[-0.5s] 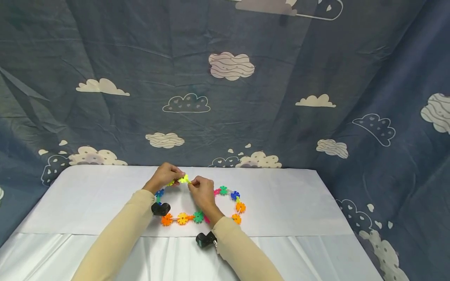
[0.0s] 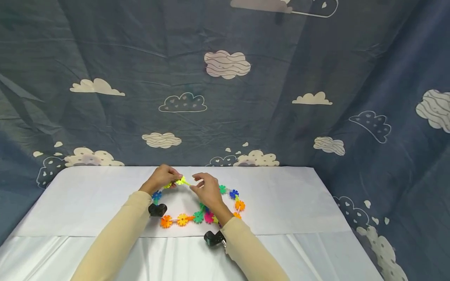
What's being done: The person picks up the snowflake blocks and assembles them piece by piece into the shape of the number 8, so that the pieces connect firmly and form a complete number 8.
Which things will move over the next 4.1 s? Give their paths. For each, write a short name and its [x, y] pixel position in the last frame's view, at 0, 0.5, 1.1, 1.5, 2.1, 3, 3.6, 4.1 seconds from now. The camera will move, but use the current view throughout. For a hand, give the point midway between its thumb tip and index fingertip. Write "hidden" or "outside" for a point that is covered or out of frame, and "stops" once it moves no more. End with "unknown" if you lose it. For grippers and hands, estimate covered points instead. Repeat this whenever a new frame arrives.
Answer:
multicolored snowflake block assembly: [201, 206] [203, 205] [200, 199] [196, 197] [200, 197] stops
yellow-green snowflake block: [187, 184] [190, 191] [189, 193] [186, 195] [190, 196] [193, 195] stops
left hand: [189, 178] [193, 184] [189, 189] [185, 193] [189, 197] [192, 196] stops
right hand: [199, 182] [207, 201] [205, 192] [200, 190] [204, 192] [206, 194] stops

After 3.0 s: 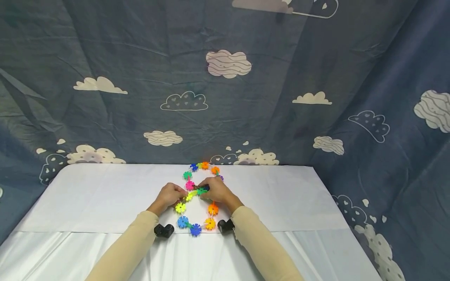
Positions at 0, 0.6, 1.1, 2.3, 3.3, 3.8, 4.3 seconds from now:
left hand: [193, 194] [194, 196] [194, 195] [201, 196] stops

